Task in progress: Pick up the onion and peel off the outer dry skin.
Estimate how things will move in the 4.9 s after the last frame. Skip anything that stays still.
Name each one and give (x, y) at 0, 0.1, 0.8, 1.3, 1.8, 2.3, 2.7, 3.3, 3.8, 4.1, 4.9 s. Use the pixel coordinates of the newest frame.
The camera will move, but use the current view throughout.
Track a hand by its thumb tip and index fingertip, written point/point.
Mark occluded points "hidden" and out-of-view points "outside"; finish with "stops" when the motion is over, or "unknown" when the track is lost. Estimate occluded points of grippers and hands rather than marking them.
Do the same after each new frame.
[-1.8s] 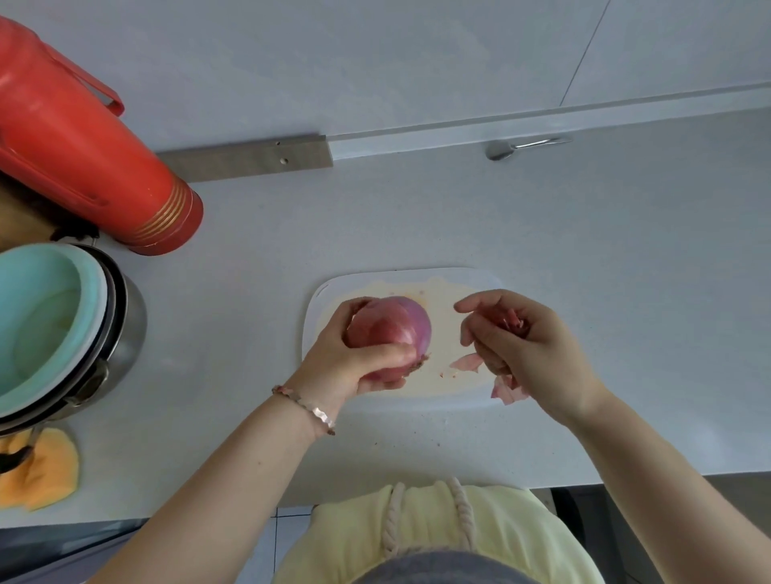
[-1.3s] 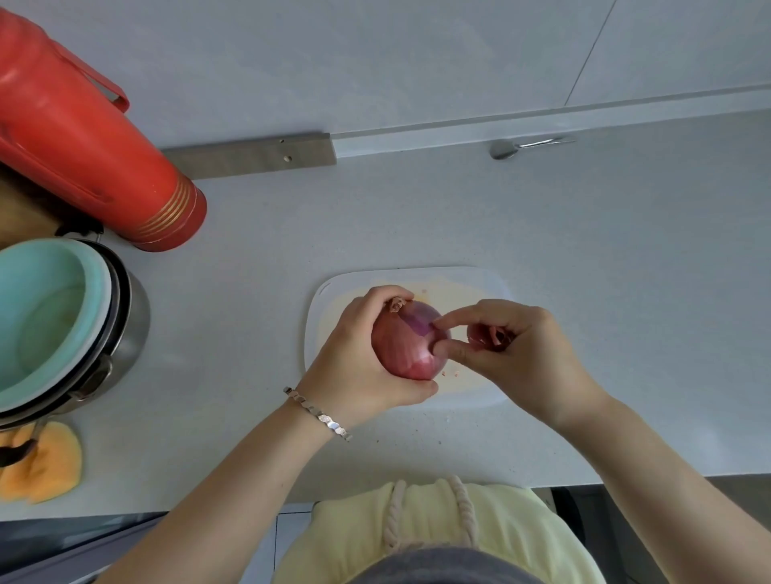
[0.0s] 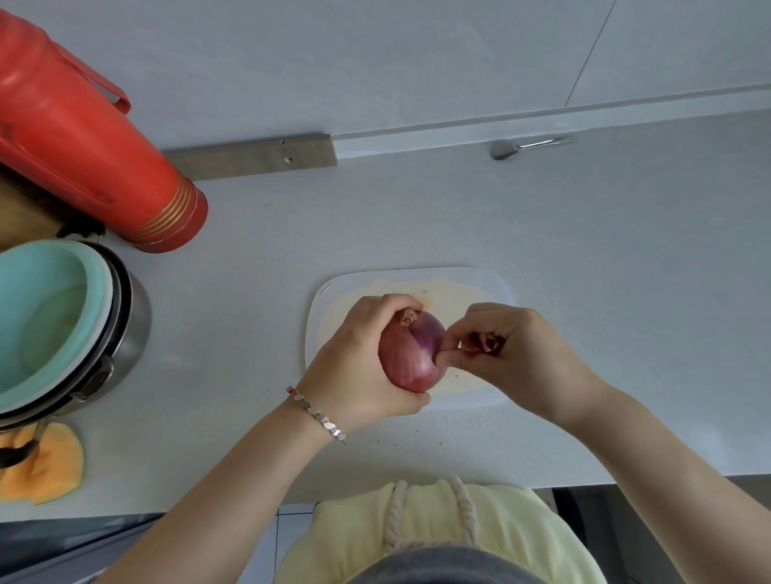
red onion: (413, 349) (410, 345) (416, 344) (416, 352) (413, 353) (422, 354) (394, 326) (379, 325) (399, 336) (390, 332) (406, 339)
bunch of dry onion skins: (484, 343) (484, 344) (495, 348) (479, 354) (489, 342) (495, 337) (496, 354) (484, 347) (470, 347) (485, 343) (480, 341)
left hand: (433, 402)/(432, 313) (434, 395)/(426, 307) (443, 391)/(434, 305) (444, 400)/(431, 319) (449, 374)/(421, 321) (428, 346)/(445, 323) (375, 288)/(423, 321) (365, 284)/(390, 309) (384, 292)/(435, 328) (380, 286)/(409, 321) (400, 292)/(438, 331)
right hand: (432, 361)/(440, 362) (429, 358)/(443, 353) (440, 358)/(441, 352) (440, 362)/(444, 362) (450, 325)/(466, 337) (431, 331)/(431, 322) (448, 342)/(456, 359) (426, 367)/(442, 316) (447, 308)/(435, 324) (453, 321)/(440, 318) (435, 319)/(441, 334)

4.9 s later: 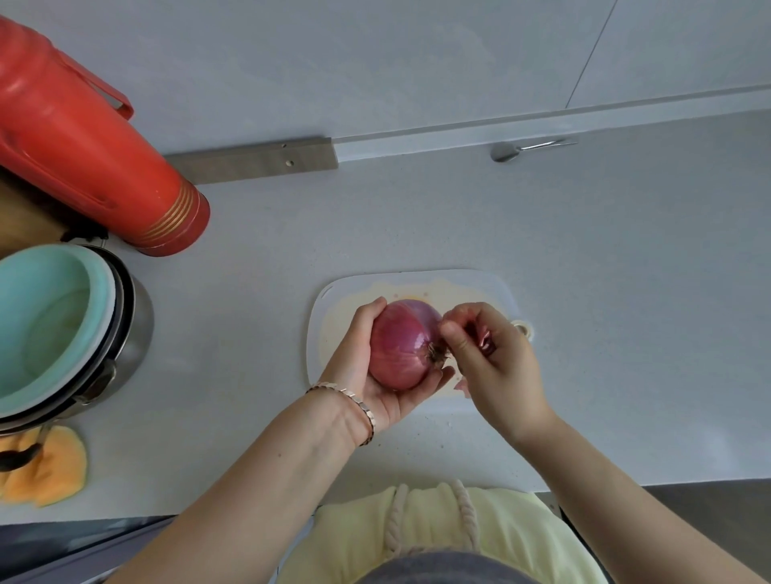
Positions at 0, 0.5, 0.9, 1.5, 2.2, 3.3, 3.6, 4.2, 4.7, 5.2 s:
red onion: (406, 343) (402, 340) (408, 332) (409, 333) (415, 333) (417, 342) (432, 359) (379, 328) (411, 351) (409, 353)
bunch of dry onion skins: (479, 346) (501, 344) (491, 336) (497, 345) (482, 344) (476, 342) (494, 334) (537, 353) (487, 337) (481, 339)
left hand: (400, 296)/(438, 334) (416, 314)/(402, 310) (451, 379)/(409, 291) (446, 382)/(412, 295) (448, 370)/(413, 291) (467, 382)/(436, 317) (427, 313)/(449, 322) (355, 297)/(390, 303) (409, 345)/(407, 310) (411, 346)/(408, 311)
right hand: (434, 323)/(441, 338) (490, 334)/(480, 351) (432, 342)/(438, 328) (467, 309)/(451, 315) (422, 343)/(424, 324) (433, 341)/(437, 348) (458, 327)/(463, 331) (502, 324)/(511, 328) (430, 340)/(433, 323) (430, 344)/(435, 340)

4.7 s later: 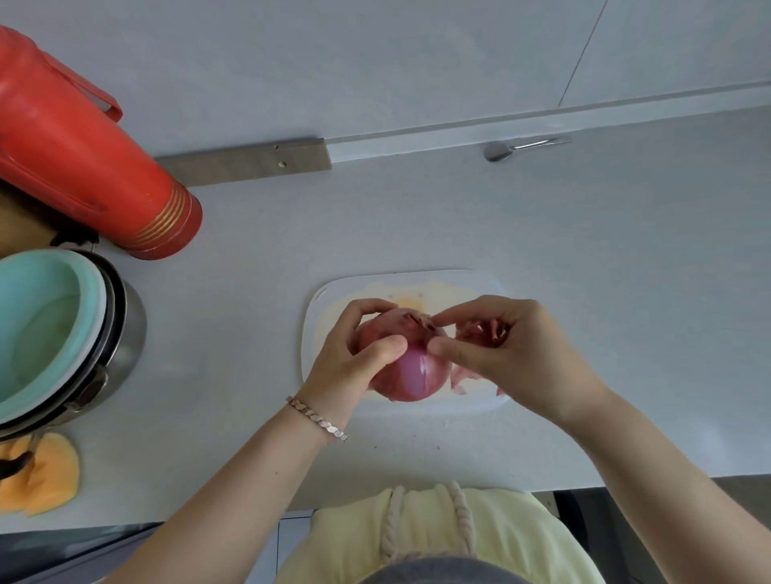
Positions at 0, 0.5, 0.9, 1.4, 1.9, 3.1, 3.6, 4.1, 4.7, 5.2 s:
red onion: (405, 354) (403, 356) (403, 352) (406, 364) (413, 369) (398, 350) (386, 332) (400, 332) (404, 342) (409, 349)
bunch of dry onion skins: (481, 340) (475, 341) (475, 340) (478, 348) (489, 353) (492, 361) (511, 355) (478, 333) (471, 349) (471, 347)
left hand: (402, 348)/(400, 313) (404, 350)/(401, 313) (405, 345)/(402, 310) (406, 354)/(409, 324) (408, 349)/(417, 332) (387, 315)/(419, 338) (382, 301)/(394, 293) (449, 379)/(406, 286) (445, 396)/(418, 307) (407, 347)/(416, 305)
right hand: (423, 343)/(426, 326) (424, 347)/(428, 343) (424, 344)/(428, 338) (429, 364)/(427, 355) (439, 375)/(424, 343) (449, 332)/(467, 351) (480, 308)/(482, 315) (411, 345)/(421, 320) (419, 356)/(429, 356) (419, 369)/(428, 338)

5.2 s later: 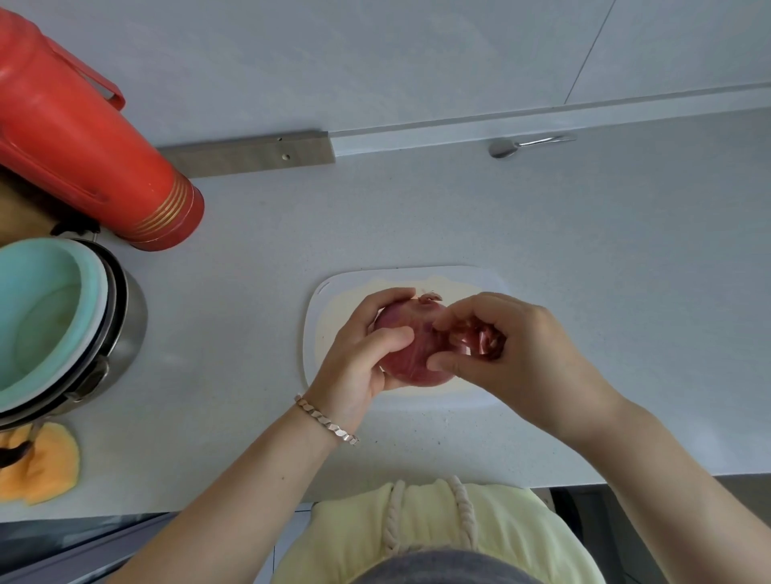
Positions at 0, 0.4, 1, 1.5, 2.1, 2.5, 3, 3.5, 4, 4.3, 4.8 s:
red onion: (414, 342) (408, 332) (410, 342) (391, 324) (409, 333) (406, 330) (402, 338) (398, 315) (399, 322) (397, 327) (403, 323)
bunch of dry onion skins: (478, 341) (487, 340) (491, 352) (509, 360) (482, 331) (477, 336) (472, 357) (481, 341) (482, 342) (470, 348) (476, 351)
left hand: (413, 340)/(422, 299) (416, 334)/(421, 286) (405, 329)/(414, 302) (385, 299)/(401, 287) (409, 311)/(407, 288) (400, 295)/(414, 278) (395, 302)/(406, 291) (395, 284)/(397, 266) (391, 294)/(397, 273) (394, 294)/(396, 280) (366, 280)/(387, 289)
right hand: (424, 362)/(435, 332) (427, 359)/(438, 334) (436, 349)/(447, 353) (470, 318)/(469, 327) (425, 342)/(426, 312) (422, 349)/(425, 326) (422, 359)/(421, 357) (417, 344)/(426, 312) (423, 343)/(429, 337) (430, 344)/(433, 349) (434, 342)/(453, 348)

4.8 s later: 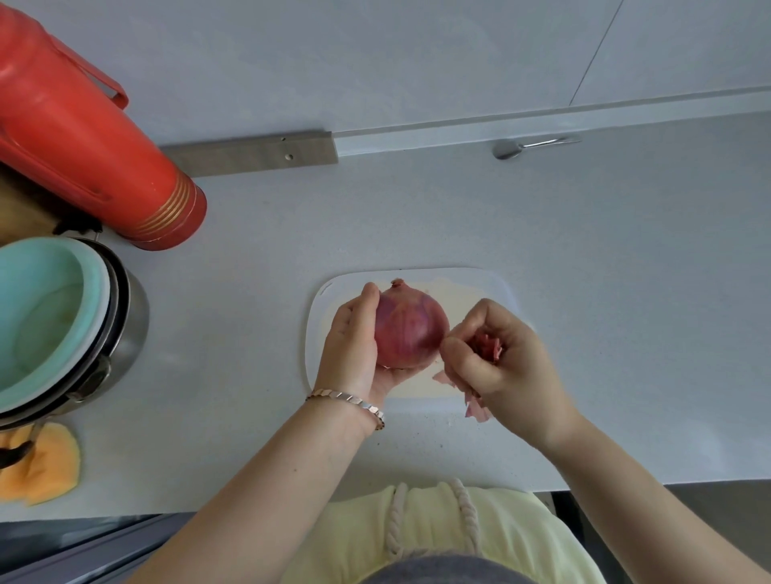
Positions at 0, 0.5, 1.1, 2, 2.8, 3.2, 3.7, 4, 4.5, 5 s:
red onion: (408, 326) (403, 328) (407, 344) (407, 335) (406, 331) (409, 334) (375, 313) (393, 321) (389, 321) (408, 338)
bunch of dry onion skins: (482, 356) (475, 335) (473, 345) (482, 349) (483, 367) (489, 356) (530, 338) (454, 369) (496, 371) (496, 338)
left hand: (371, 283)/(391, 291) (403, 284)/(395, 284) (411, 306)/(403, 298) (413, 290)/(400, 290) (388, 283)/(398, 296) (379, 296)/(410, 321) (354, 273)/(375, 280) (394, 288)/(386, 290) (369, 283)/(407, 305) (405, 312)/(409, 295)
right hand: (439, 346)/(459, 353) (419, 337)/(411, 312) (432, 345)/(434, 349) (431, 350)/(431, 337) (432, 348)/(431, 353) (456, 321)/(465, 340) (486, 303)/(497, 312) (399, 343)/(426, 366) (462, 347)/(485, 363) (431, 342)/(433, 320)

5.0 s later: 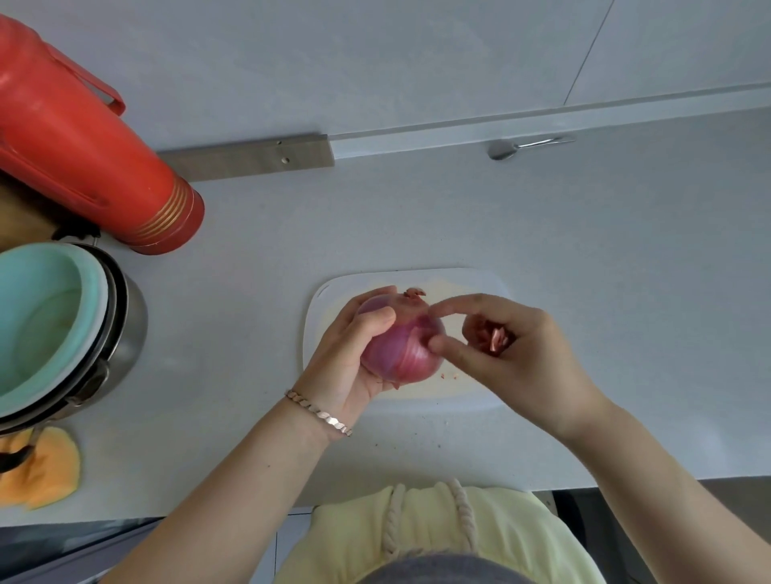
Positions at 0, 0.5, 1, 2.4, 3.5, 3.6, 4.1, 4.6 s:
bunch of dry onion skins: (488, 337) (479, 358) (478, 359) (491, 349) (504, 335) (489, 335) (484, 353) (481, 358)
left hand: (398, 313)/(403, 296) (402, 316)/(400, 294) (406, 322)/(402, 296) (372, 291)/(415, 323) (395, 318)/(405, 297) (404, 325)/(409, 303) (410, 338)/(408, 308) (411, 344)/(407, 314)
right hand: (424, 341)/(425, 319) (425, 348)/(419, 331) (426, 351)/(418, 331) (456, 348)/(466, 354) (450, 322)/(445, 304) (427, 345)/(421, 317) (430, 366)/(420, 332) (429, 371)/(418, 335)

